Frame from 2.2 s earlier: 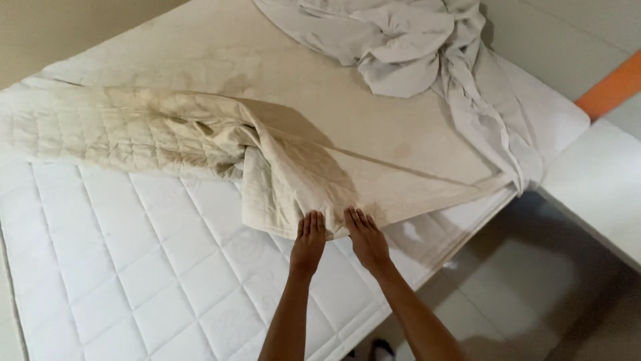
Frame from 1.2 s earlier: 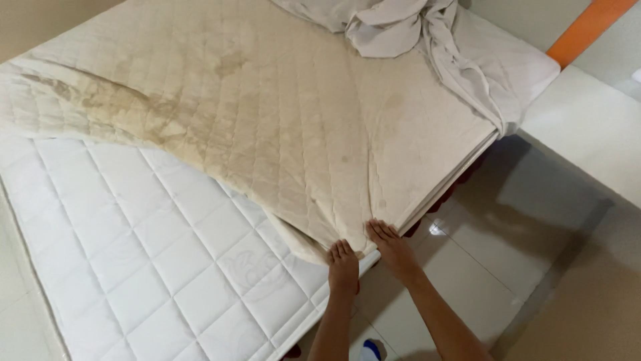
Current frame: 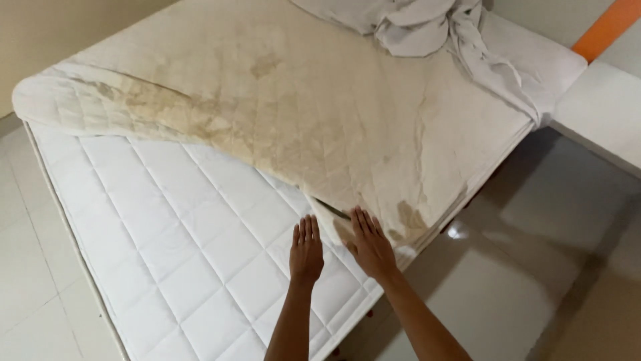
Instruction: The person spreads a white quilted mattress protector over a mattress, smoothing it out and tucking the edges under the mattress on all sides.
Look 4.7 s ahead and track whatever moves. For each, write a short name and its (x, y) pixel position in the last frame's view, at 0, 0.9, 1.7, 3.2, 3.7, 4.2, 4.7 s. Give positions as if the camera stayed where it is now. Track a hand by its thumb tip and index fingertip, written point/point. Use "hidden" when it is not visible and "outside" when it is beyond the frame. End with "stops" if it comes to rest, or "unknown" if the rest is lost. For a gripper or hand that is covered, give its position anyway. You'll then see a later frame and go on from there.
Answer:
stained white quilted mattress protector: (306, 105) (299, 108) (291, 117) (276, 141) (279, 162) (280, 170) (271, 174)
left hand: (313, 245)/(311, 218) (307, 244)/(304, 221) (309, 239)/(290, 215) (292, 261)/(294, 237) (293, 254)/(298, 232) (296, 250)/(296, 228) (311, 285)/(293, 247)
right hand: (346, 240)/(355, 209) (330, 237)/(329, 215) (335, 253)/(323, 228) (328, 268)/(321, 249) (312, 274)/(318, 247) (320, 272)/(303, 253) (311, 267)/(300, 241)

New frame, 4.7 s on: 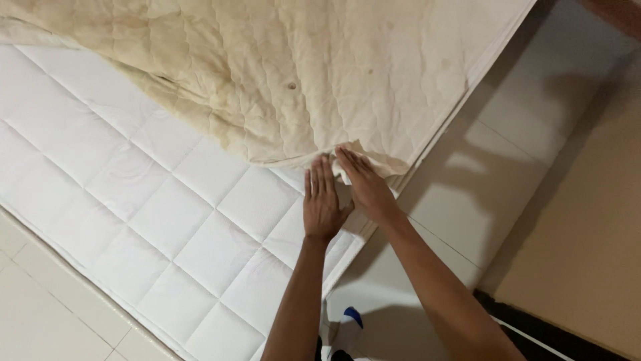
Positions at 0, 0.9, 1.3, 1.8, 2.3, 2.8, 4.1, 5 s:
stained white quilted mattress protector: (290, 55) (279, 32) (262, 22) (276, 41) (294, 57) (293, 50) (288, 104) (283, 103)
left hand: (353, 201)/(327, 157) (309, 179)/(323, 154) (318, 173)/(320, 169) (321, 187)/(307, 160) (311, 212)/(288, 193) (307, 196)/(283, 177) (300, 174)/(299, 148) (299, 203)/(302, 174)
right hand: (353, 179)/(338, 149) (371, 175)/(344, 148) (373, 176)/(346, 151) (378, 198)/(362, 163) (340, 223)/(319, 195) (400, 102)/(396, 61) (327, 190)/(323, 157) (296, 213)/(311, 172)

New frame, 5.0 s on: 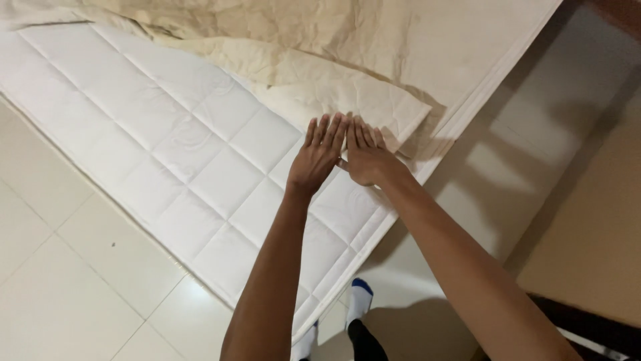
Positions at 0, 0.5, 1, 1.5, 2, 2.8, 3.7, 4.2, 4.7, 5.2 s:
stained white quilted mattress protector: (330, 45) (329, 35) (307, 74) (301, 100) (280, 98) (290, 161) (285, 177) (266, 171) (266, 173) (256, 174)
left hand: (337, 153)/(344, 119) (331, 200)/(333, 192) (326, 238)/(331, 219) (316, 262)/(321, 232) (309, 283)/(298, 250) (304, 275)/(300, 244) (294, 265)/(304, 245) (308, 290)/(304, 282) (298, 291)/(305, 266) (284, 301)/(280, 268)
right hand: (336, 158)/(351, 120) (338, 214)/(346, 178) (339, 250)/(339, 216) (322, 270)/(332, 232) (306, 294)/(306, 256) (312, 295)/(316, 263) (315, 293)/(305, 264) (328, 316)/(310, 283) (319, 309)/(307, 280) (302, 308)/(313, 275)

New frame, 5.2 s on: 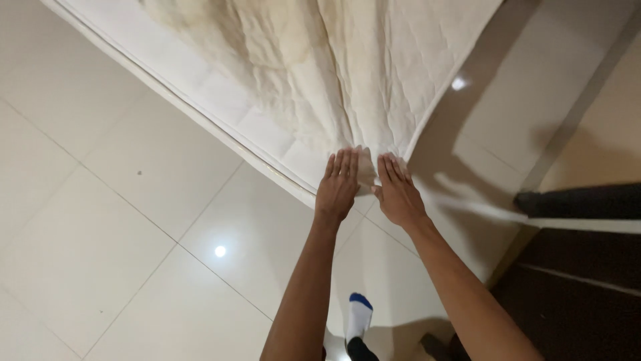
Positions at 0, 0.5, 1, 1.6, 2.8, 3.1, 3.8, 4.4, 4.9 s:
stained white quilted mattress protector: (335, 55) outside stops
left hand: (355, 182)/(353, 150) (272, 142)/(253, 104) (177, 115)/(141, 73) (85, 26)/outside outside outside outside outside outside
right hand: (374, 186)/(383, 156) (308, 141)/(329, 94) (210, 95)/(228, 39) outside outside outside outside outside outside

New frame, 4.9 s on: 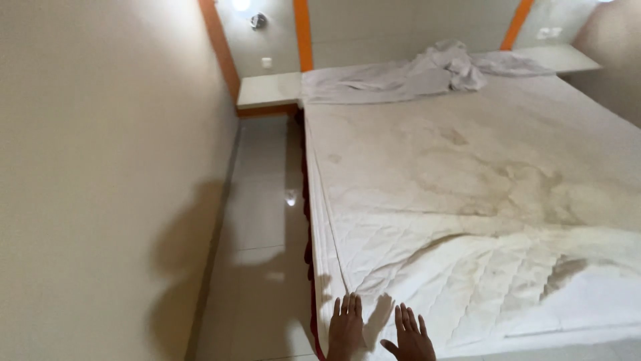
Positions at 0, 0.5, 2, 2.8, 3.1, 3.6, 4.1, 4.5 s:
stained white quilted mattress protector: (471, 180) (455, 181) (427, 207) (440, 212) (452, 205) (439, 198) stops
left hand: (359, 322)/(355, 295) (365, 325)/(372, 303) (322, 349)/(337, 336) (325, 358)/(333, 316) outside/(343, 330) (332, 328)/(343, 310) (338, 328)/(344, 308) (338, 321)/(348, 306)
right hand: (380, 339)/(400, 306) outside/(382, 313) outside/(340, 337) (341, 351)/(342, 321) (356, 350)/(355, 322) (385, 341)/(385, 318) (377, 354)/(404, 347) (384, 349)/(415, 351)

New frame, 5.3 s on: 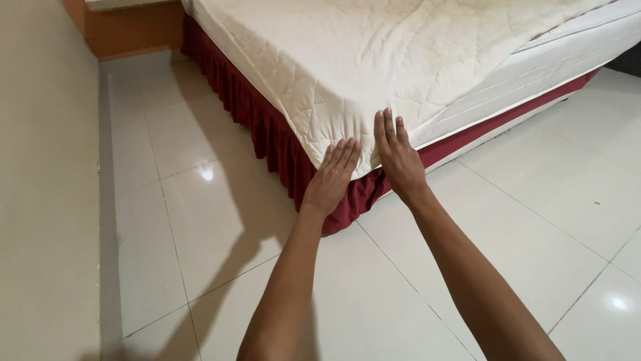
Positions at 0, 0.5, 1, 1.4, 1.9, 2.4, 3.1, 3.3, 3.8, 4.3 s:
stained white quilted mattress protector: (376, 45) (374, 47) (387, 40) outside (380, 9) stops
left hand: (344, 169)/(357, 142) (349, 178)/(361, 148) (364, 190)/(365, 159) (393, 137)/(388, 133) (459, 35)/outside outside outside outside outside (538, 19)/outside
right hand: (394, 145)/(379, 111) (396, 155)/(379, 122) (386, 163)/(387, 130) (423, 133)/(407, 86) (544, 15)/outside outside outside outside outside outside

